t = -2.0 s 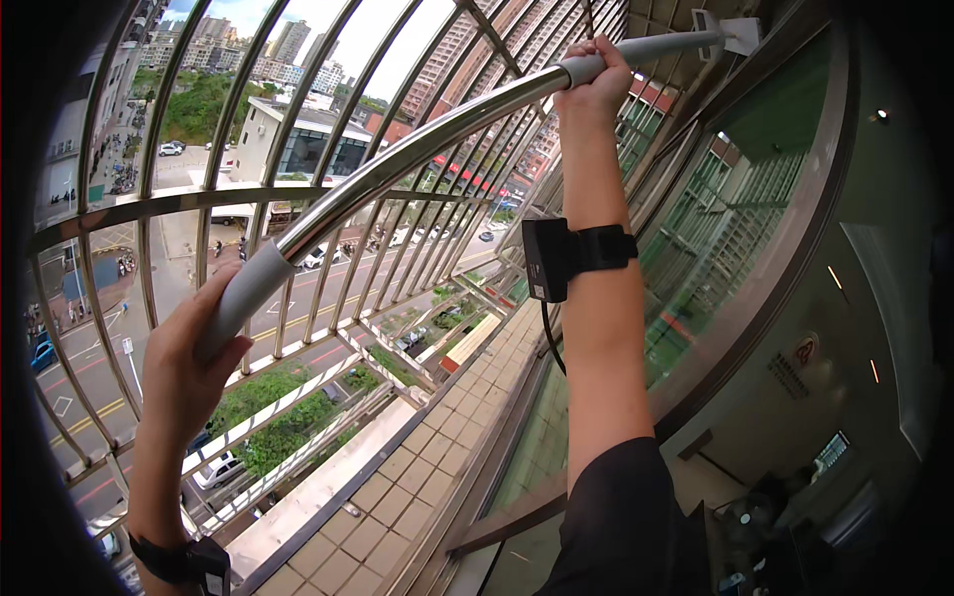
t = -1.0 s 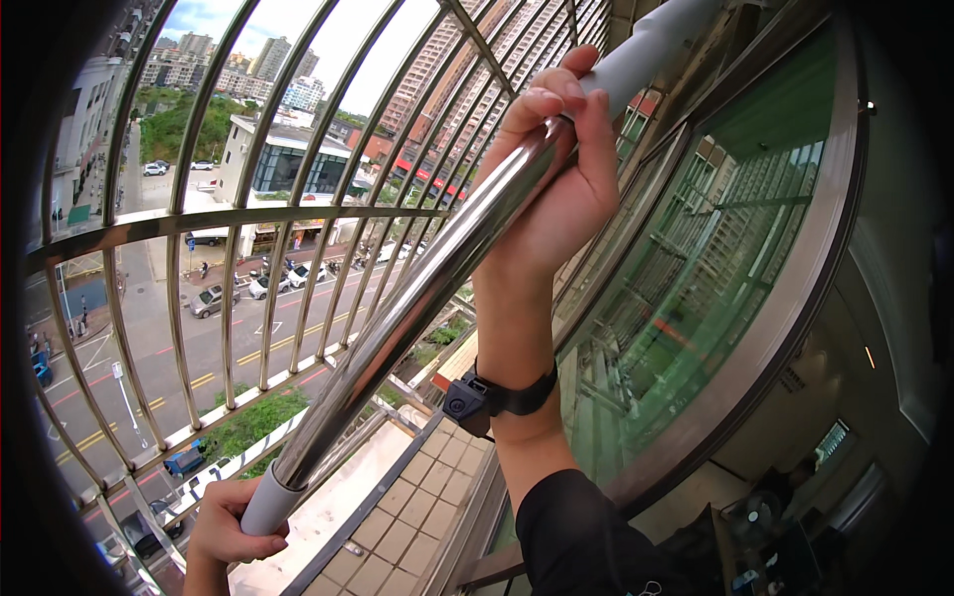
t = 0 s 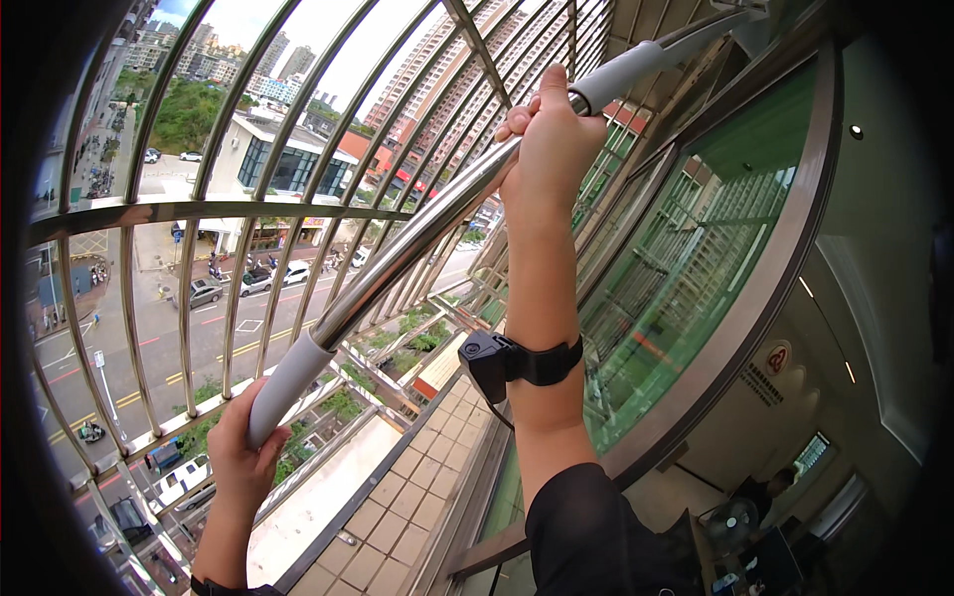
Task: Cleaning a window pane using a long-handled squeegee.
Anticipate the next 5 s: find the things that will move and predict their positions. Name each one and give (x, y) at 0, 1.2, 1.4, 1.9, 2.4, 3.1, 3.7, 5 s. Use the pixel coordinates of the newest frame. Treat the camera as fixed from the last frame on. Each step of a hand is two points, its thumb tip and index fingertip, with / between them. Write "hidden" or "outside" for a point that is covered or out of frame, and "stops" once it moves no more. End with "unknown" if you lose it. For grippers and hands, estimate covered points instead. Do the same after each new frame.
long-handled gray and chrome squeegee: (593, 92) (650, 101) (673, 91) (664, 121) (639, 90) (561, 129) (635, 96) (298, 337)
left hand: (282, 428)/(260, 379) (264, 460)/(334, 425) (289, 466)/(370, 447) (295, 478)/(379, 475) (303, 397)/(286, 366) (227, 361)/(227, 332) (293, 330)/(286, 259) unknown
right hand: (562, 64)/(553, 96) (592, 95)/(649, 104) (632, 86)/(644, 81) (634, 124)/(633, 123) (601, 85)/(599, 93) (516, 119)/(521, 127) (587, 68)/(591, 94) unknown

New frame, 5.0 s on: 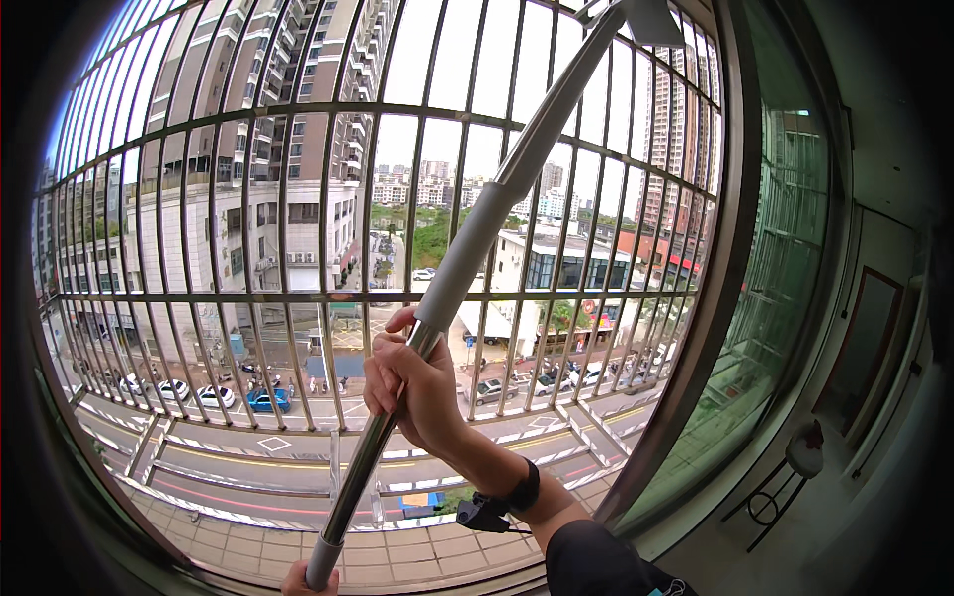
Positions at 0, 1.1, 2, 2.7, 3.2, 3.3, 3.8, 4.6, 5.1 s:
long-handled gray and chrome squeegee: (438, 307) outside hidden hidden hidden hidden hidden hidden hidden

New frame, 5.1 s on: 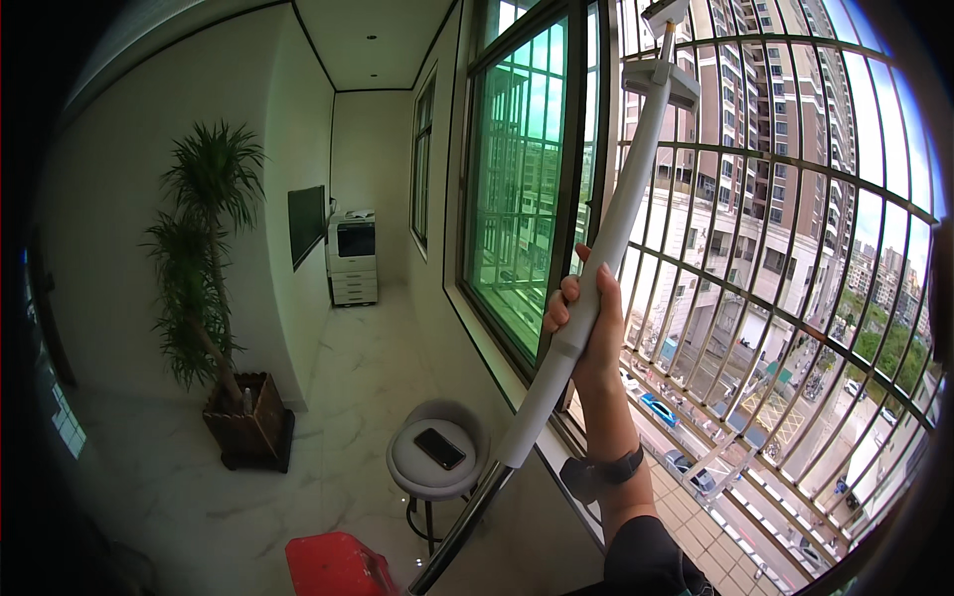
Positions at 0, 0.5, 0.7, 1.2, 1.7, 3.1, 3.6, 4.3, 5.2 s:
long-handled gray and chrome squeegee: (520, 441) (596, 289) (594, 261) (610, 229) (605, 225) (711, 239) (718, 210) (733, 182) (742, 154)
left hand: outside (501, 552)/(490, 547) (507, 530)/(496, 524) (493, 514)/(480, 512) (507, 490)/(493, 482) (711, 212)/(707, 209) (718, 162)/(711, 174) (716, 133)/(711, 140) (731, 164)/(728, 160)
right hand: (607, 265)/(579, 249) (649, 148)/(621, 139) (644, 128)/(619, 124) (655, 109)/(650, 96) (647, 114)/(639, 104) (706, 284)/(699, 269) (713, 369)/(712, 335) (749, 367)/(762, 338) (753, 304)/(763, 275)

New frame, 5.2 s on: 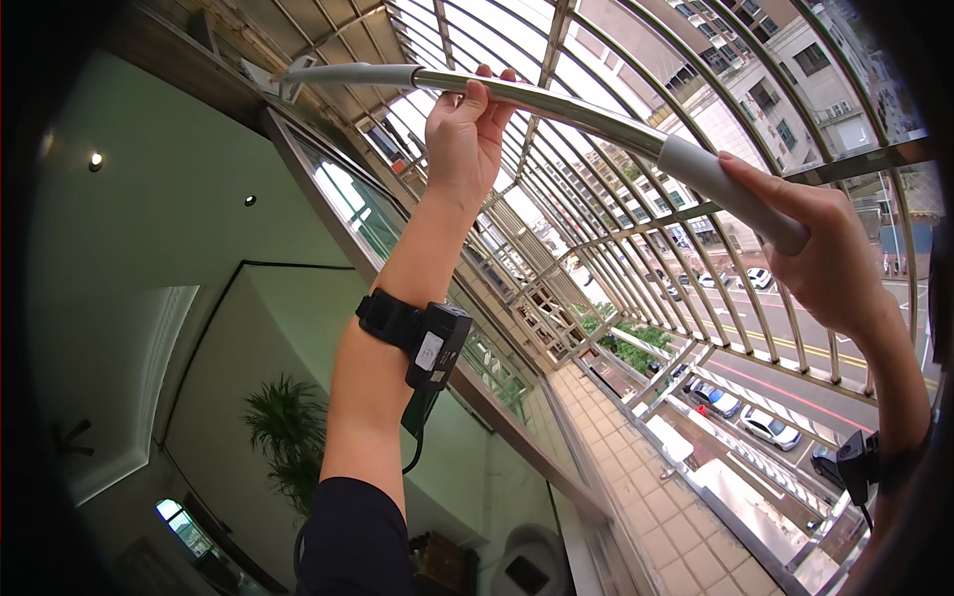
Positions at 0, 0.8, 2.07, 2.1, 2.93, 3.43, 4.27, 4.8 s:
long-handled gray and chrome squeegee: (400, 74) (338, 49) (366, 15) (356, 14) (369, 105) (391, 144) (410, 161) (447, 174)
left hand: (472, 75)/(478, 70) (382, 36)/(387, 33) outside outside (422, 110)/(427, 108) (459, 131)/(464, 128) (470, 135)/(461, 131) (501, 159)/(489, 152)
right hand: (769, 226)/(723, 160) (679, 115)/(594, 49) (799, 52)/outside (763, 10)/outside (584, 191)/(551, 159) (621, 186)/(584, 167) (599, 150)/(575, 136) (626, 181)/(600, 167)

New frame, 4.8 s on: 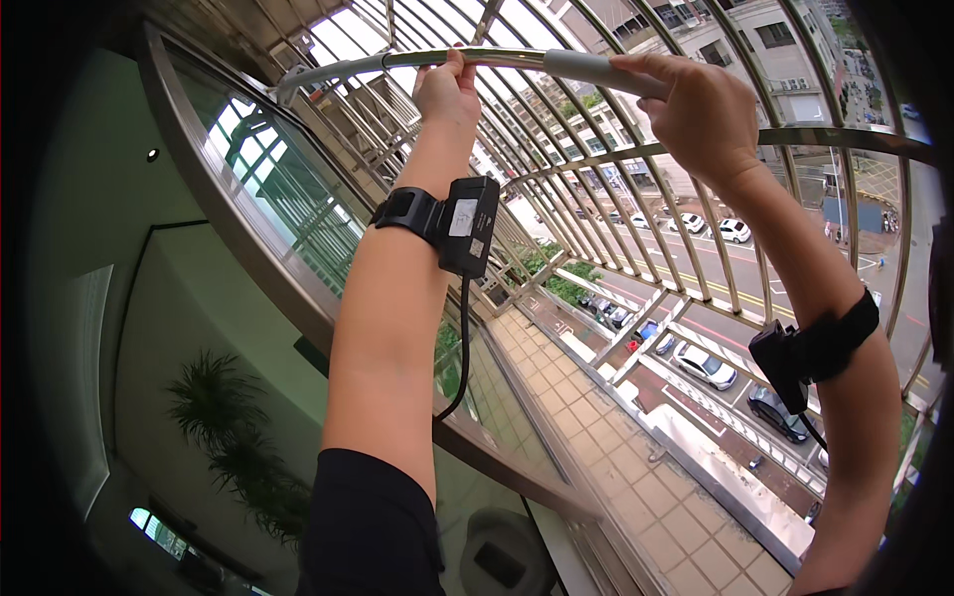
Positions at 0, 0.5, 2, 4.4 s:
long-handled gray and chrome squeegee: (371, 63) (326, 40) (401, 77) hidden
left hand: (451, 51)/(434, 45) (411, 18)/(406, 16) (475, 72)/(479, 72) (369, 39)/(392, 28)
right hand: (659, 83)/(621, 55) (644, 43)/(614, 11) (695, 144)/(657, 115) (526, 61)/(494, 45)

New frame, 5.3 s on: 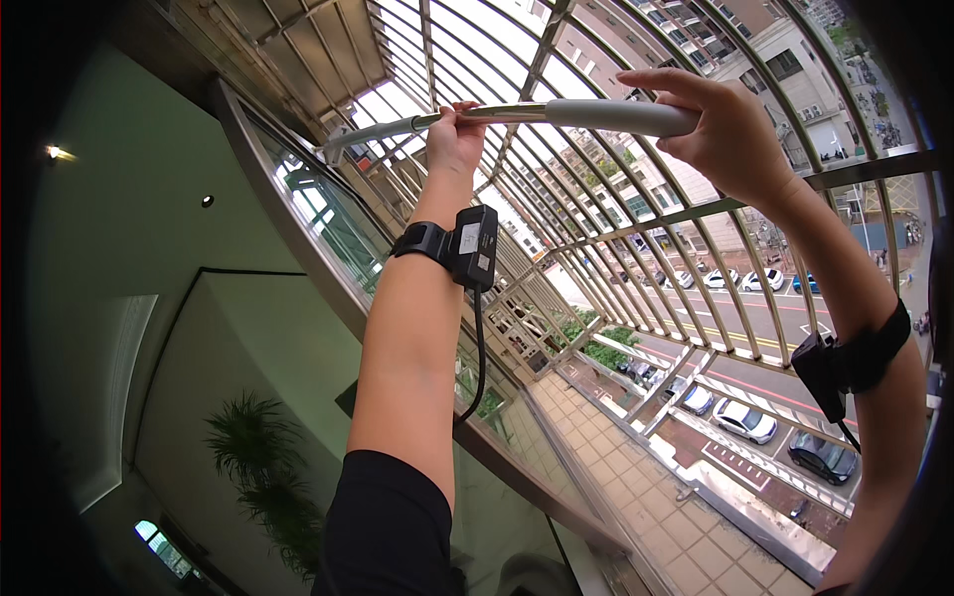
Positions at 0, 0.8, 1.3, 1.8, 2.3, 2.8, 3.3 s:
long-handled gray and chrome squeegee: (402, 127) (347, 134) (386, 88) (336, 49) (437, 71) (412, 24) outside
left hand: (446, 107)/(454, 104) (413, 100)/(424, 90) (521, 68)/(517, 66) (462, 40)/(462, 40) (633, 105)/(610, 98) (572, 51)/(567, 53) outside
right hand: (665, 130)/(628, 84) (506, 108)/(485, 93) (779, 155)/(782, 108) (692, 140)/(691, 95) (840, 292)/(858, 267) (818, 225)/(823, 191) (774, 123)/(768, 77)

